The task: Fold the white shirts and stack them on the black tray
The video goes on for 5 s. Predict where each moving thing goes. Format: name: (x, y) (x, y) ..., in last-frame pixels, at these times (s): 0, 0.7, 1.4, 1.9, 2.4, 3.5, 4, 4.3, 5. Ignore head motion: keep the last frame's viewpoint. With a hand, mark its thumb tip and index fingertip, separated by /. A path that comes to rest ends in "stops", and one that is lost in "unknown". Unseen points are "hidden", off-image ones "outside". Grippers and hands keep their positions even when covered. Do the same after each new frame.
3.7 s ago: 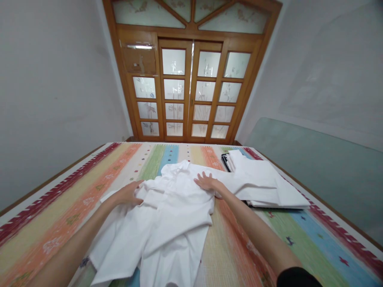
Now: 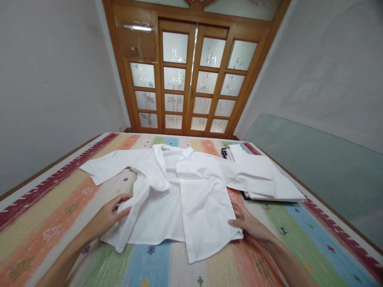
left hand: (132, 206)/(134, 197) (170, 255)/(182, 252) (166, 185)/(165, 177) (172, 189)/(167, 178) (173, 196)/(169, 181) stops
right hand: (230, 221)/(223, 201) (240, 241)/(231, 214) (215, 194)/(213, 194) (191, 165)/(188, 162) (184, 161)/(185, 156) (188, 152)/(186, 151) (190, 149)/(189, 148) (189, 151)/(188, 146) (189, 156)/(194, 152)

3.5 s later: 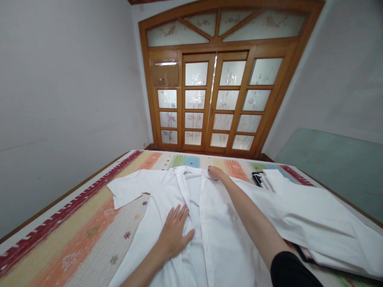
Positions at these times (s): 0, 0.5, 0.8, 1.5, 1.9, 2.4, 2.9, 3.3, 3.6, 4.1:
white short-sleeved button shirt: (196, 219) (198, 221) (198, 222) (198, 221) (198, 222) (199, 223) (199, 226) (200, 227) (199, 225) (199, 221)
right hand: (211, 174)/(208, 173) (213, 171)/(212, 170) (212, 173)/(210, 168) (212, 179)/(217, 174) (211, 175)/(218, 171) (212, 175)/(218, 173) (182, 182)/(184, 173) (200, 176)/(201, 179) (200, 174)/(204, 178) (200, 176)/(199, 175)

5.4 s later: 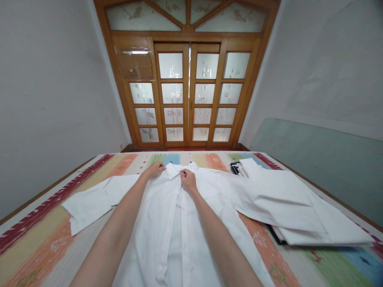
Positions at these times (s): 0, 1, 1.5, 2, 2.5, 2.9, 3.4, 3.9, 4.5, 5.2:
white short-sleeved button shirt: (181, 217) (180, 214) (181, 217) (180, 228) (180, 232) (180, 228) (182, 229) (182, 233) (183, 230) (186, 226)
left hand: (165, 168)/(164, 170) (158, 170)/(160, 169) (162, 179)/(160, 177) (147, 195)/(142, 186) (142, 185)/(139, 181) (135, 185)/(133, 182) (131, 185)/(127, 181) (134, 188)/(132, 186) (191, 240)/(187, 218) (193, 238)/(190, 217)
right hand: (182, 174)/(179, 173) (182, 172)/(182, 174) (180, 172)/(182, 170) (173, 204)/(176, 192) outside/(162, 283) outside outside outside (214, 180)/(211, 178) (213, 177)/(213, 171)

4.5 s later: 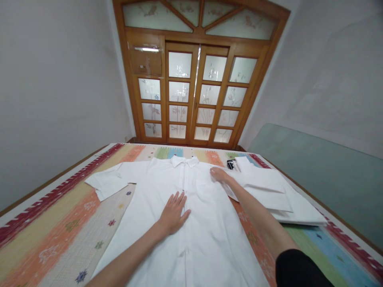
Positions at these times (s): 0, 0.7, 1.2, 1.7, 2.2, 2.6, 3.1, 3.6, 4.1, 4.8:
white short-sleeved button shirt: (184, 206) (187, 204) (189, 205) (188, 202) (188, 205) (188, 205) (190, 212) (189, 213) stops
left hand: (190, 211)/(188, 198) (192, 211)/(191, 197) (193, 213)/(192, 197) (192, 211)/(192, 195) (191, 207)/(190, 196) (187, 212)/(189, 200) (188, 220)/(186, 211) (186, 210)/(183, 210) (190, 206)/(186, 207) (191, 222)/(185, 225)
right hand: (212, 172)/(210, 171) (211, 170)/(212, 166) (211, 170)/(212, 165) (212, 169)/(212, 164) (208, 183)/(208, 177) (214, 223)/(209, 206) outside outside outside outside

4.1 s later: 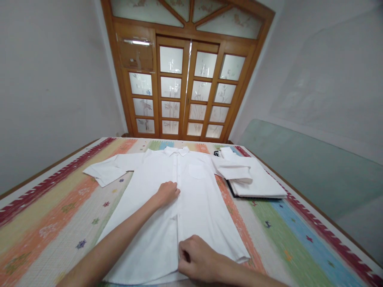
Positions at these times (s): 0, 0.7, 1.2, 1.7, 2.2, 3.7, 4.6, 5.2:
left hand: (177, 189)/(174, 190) (177, 200)/(173, 204) (178, 222)/(171, 223) (178, 223)/(173, 225) (177, 227)/(173, 229) (179, 186)/(178, 189) (160, 190)/(158, 178) (132, 205)/(126, 195)
right hand: (184, 263)/(184, 266) (188, 265)/(187, 270) (191, 264)/(191, 266) (192, 265)/(191, 267) (192, 264)/(192, 266) (169, 273)/(178, 269) (176, 179)/(173, 178) (175, 178)/(174, 176)

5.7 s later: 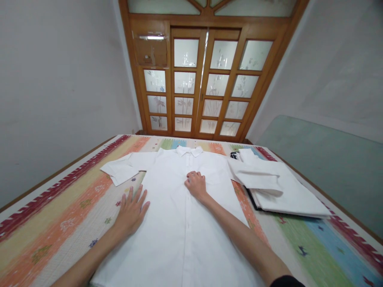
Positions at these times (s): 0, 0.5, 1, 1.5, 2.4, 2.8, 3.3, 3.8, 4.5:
left hand: (148, 203)/(147, 191) (182, 180)/(181, 173) (185, 182)/(185, 174) (185, 181)/(184, 174) (188, 184)/(188, 174) (189, 185)/(188, 174) (190, 187)/(190, 176) (176, 170)/(183, 172) (186, 184)/(186, 174)
right hand: (189, 180)/(188, 178) (195, 177)/(191, 176) (191, 166)/(188, 160) (190, 156)/(187, 155) (195, 153)/(192, 152) (199, 151)/(195, 150) (195, 152)/(191, 152) (190, 154)/(188, 152) (190, 158)/(191, 153)

